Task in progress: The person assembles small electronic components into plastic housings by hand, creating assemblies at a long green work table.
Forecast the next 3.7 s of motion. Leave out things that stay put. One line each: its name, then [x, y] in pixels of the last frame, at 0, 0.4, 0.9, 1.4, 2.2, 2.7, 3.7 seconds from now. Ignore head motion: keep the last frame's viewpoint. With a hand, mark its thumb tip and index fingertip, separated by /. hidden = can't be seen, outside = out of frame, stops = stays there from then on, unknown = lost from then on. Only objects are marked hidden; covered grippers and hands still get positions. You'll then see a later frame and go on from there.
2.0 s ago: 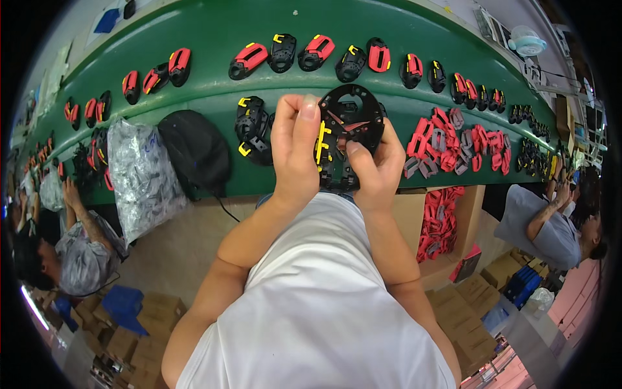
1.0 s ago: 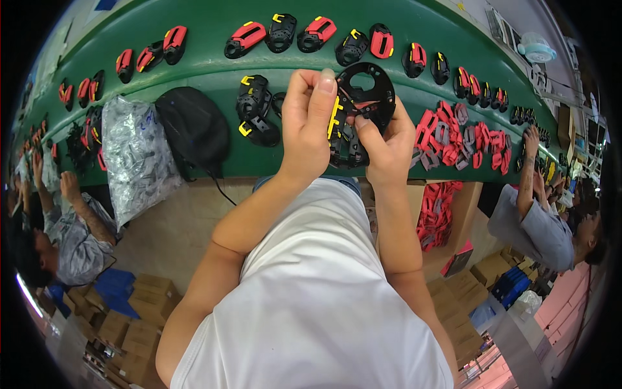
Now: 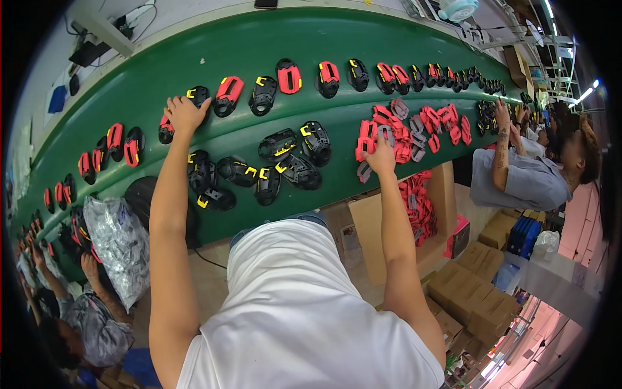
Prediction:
black housing with yellow clip: [197, 98] [205, 105] [271, 182] [259, 174] stops
black housing with yellow clip: [358, 75] [358, 75] [358, 75] [358, 75] [374, 72] [396, 91] hidden
red plastic cover: [366, 141] [367, 139] [299, 196] [315, 204] [404, 157] [434, 148] [476, 146]
left hand: [210, 100]/[182, 97] [221, 102]/[198, 95] [272, 176]/[269, 170] [263, 137]/[250, 125] [382, 77]/[366, 55] [398, 108]/[402, 78] [477, 127]/[471, 132]
right hand: [369, 151]/[379, 139] [371, 139]/[371, 136] [303, 181]/[300, 178] [316, 185]/[313, 189] [408, 144]/[403, 141] [438, 139]/[434, 136] [477, 131]/[475, 132]

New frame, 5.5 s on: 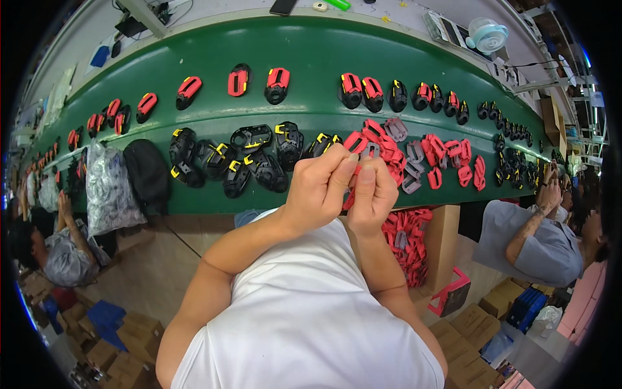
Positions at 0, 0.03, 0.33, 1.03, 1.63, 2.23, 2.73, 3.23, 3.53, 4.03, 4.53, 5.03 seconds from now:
red plastic cover: [351, 185] [351, 185] [350, 185] [348, 180] [354, 166] [363, 169] [351, 168] [346, 158] [349, 142] [388, 66] [380, 63] [353, 62]
black housing with yellow clip: [398, 95] [398, 95] [398, 95] [398, 95] [398, 95] [398, 95] [398, 95] [398, 95] [398, 95] [398, 95] [373, 78] [340, 80]
left hand: [353, 161]/[352, 169] [355, 162]/[354, 169] [354, 160]/[354, 166] [346, 142]/[342, 149] [347, 143]/[344, 151] [361, 138]/[355, 150] [349, 143]/[344, 154] [346, 134]/[341, 146] [344, 116]/[340, 125] [347, 102]/[342, 102] [354, 97]/[351, 97] [333, 80]/[326, 73]
right hand: [367, 167]/[359, 180] [370, 169]/[360, 181] [366, 165]/[359, 179] [364, 154]/[356, 167] [371, 154]/[362, 167] [383, 155]/[367, 169] [366, 159]/[354, 174] [360, 140]/[352, 154] [349, 138]/[348, 136] [392, 62]/[393, 60] [386, 56]/[391, 58] [347, 73]/[362, 48]

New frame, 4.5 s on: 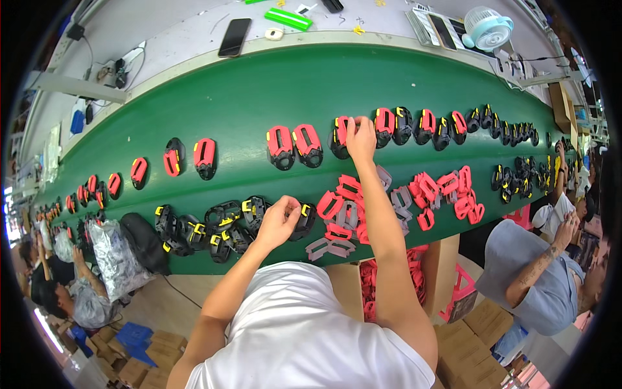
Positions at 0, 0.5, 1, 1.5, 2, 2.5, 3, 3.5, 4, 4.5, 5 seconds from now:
red plastic cover: [343, 130] [300, 171] [299, 250] [287, 251] [286, 273] [288, 278] [298, 262] hidden hidden hidden hidden
black housing with yellow clip: [340, 141] [276, 205] [258, 287] [259, 302] [255, 310] [262, 309] [276, 291] [274, 289] [281, 289] [278, 275] [282, 259]
left hand: [300, 210]/[298, 207] [253, 244]/[251, 219] [226, 329]/[228, 302] [228, 352]/[234, 326] [237, 365]/[232, 350] [242, 369]/[241, 359] [241, 349]/[249, 335] [235, 368]/[245, 356] [234, 370]/[230, 351] [232, 360]/[237, 343] [238, 337]/[241, 319]
right hand: [349, 120]/[357, 119] [270, 223]/[279, 196] [264, 334]/[266, 323] [251, 339]/[260, 328] [247, 369]/[244, 355] [249, 376]/[250, 365] [257, 364]/[258, 351] outside/[270, 370] [257, 368]/[262, 356] [257, 360]/[264, 353] [263, 335]/[268, 331]

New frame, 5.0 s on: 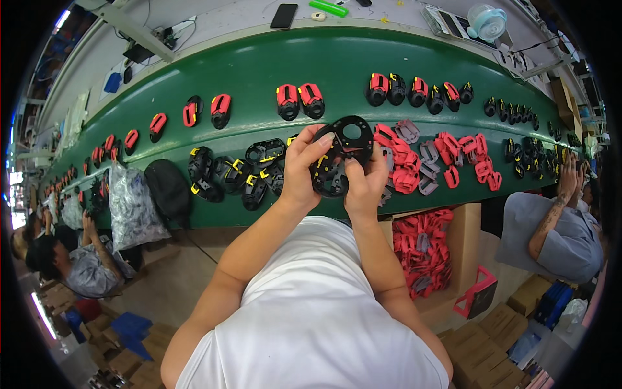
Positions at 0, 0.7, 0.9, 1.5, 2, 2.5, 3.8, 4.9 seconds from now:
red plastic cover: hidden [235, 95] [221, 102] stops
black housing with yellow clip: [340, 156] [241, 91] [225, 99] stops
red plastic cover: hidden hidden hidden [378, 122] [377, 152] [374, 149] [370, 167] [361, 166]
left hand: [331, 137]/[331, 129] [268, 90]/[257, 82] [285, 100]/[279, 95] [371, 104]/[381, 122] [377, 123]/[376, 138] [377, 122]/[377, 137] [366, 150]/[367, 162] [359, 148]/[358, 160]
right hand: [351, 156]/[357, 151] [416, 126]/[423, 119] [410, 123]/[418, 110] [390, 129]/[381, 119] [386, 129]/[383, 138] [385, 132]/[383, 141] [383, 155]/[376, 166] [374, 147]/[369, 161]

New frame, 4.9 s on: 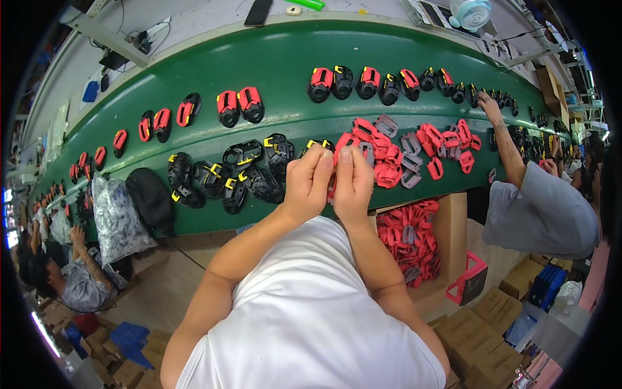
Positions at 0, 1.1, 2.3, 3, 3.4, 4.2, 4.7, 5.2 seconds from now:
red plastic cover: [333, 175] [358, 84] [297, 142] [312, 180] [328, 197] hidden hidden hidden
black housing with yellow clip: [342, 82] [344, 85] [297, 124] [308, 160] [313, 164] [287, 128] [287, 115] [286, 98]
left hand: [330, 156]/[331, 168] [353, 66]/[327, 46] [237, 142]/[264, 130] [313, 176]/[318, 160] [335, 201]/[324, 177] [238, 149]/[261, 132] [233, 78]/[240, 77] [244, 46]/[246, 48]
right hand: [347, 153]/[342, 168] [370, 70]/[367, 73] [326, 132]/[329, 114] [328, 163]/[351, 131] [346, 190]/[334, 175] [288, 213]/[318, 149] [266, 104]/[270, 95] [265, 63]/[268, 61]

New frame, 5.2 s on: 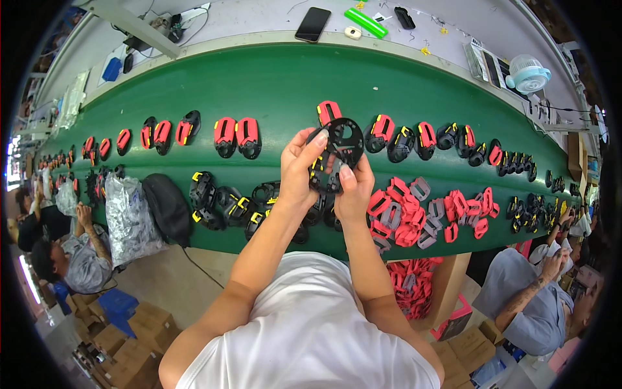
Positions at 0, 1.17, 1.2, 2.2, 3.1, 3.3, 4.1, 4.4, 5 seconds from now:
black housing with yellow clip: [335, 155] [363, 261] [363, 265] [364, 275] [270, 157] [266, 139] [257, 142] stops
red plastic cover: hidden hidden hidden hidden hidden [417, 230] [389, 219] [375, 256] [356, 291]
left hand: [323, 137]/[322, 131] [357, 279]/[349, 256] [356, 283]/[349, 260] [355, 287]/[369, 277] [294, 165]/[266, 164] [288, 156]/[268, 144] [373, 217]/[371, 207] [382, 236]/[380, 242] [366, 284]/[367, 269]
right hand: [344, 167]/[344, 157] [363, 278]/[367, 268] [364, 283]/[368, 273] [370, 292]/[374, 285] [378, 248]/[388, 231] [409, 233]/[416, 226] [399, 216]/[397, 216] [391, 245]/[384, 248] [378, 290]/[374, 288]

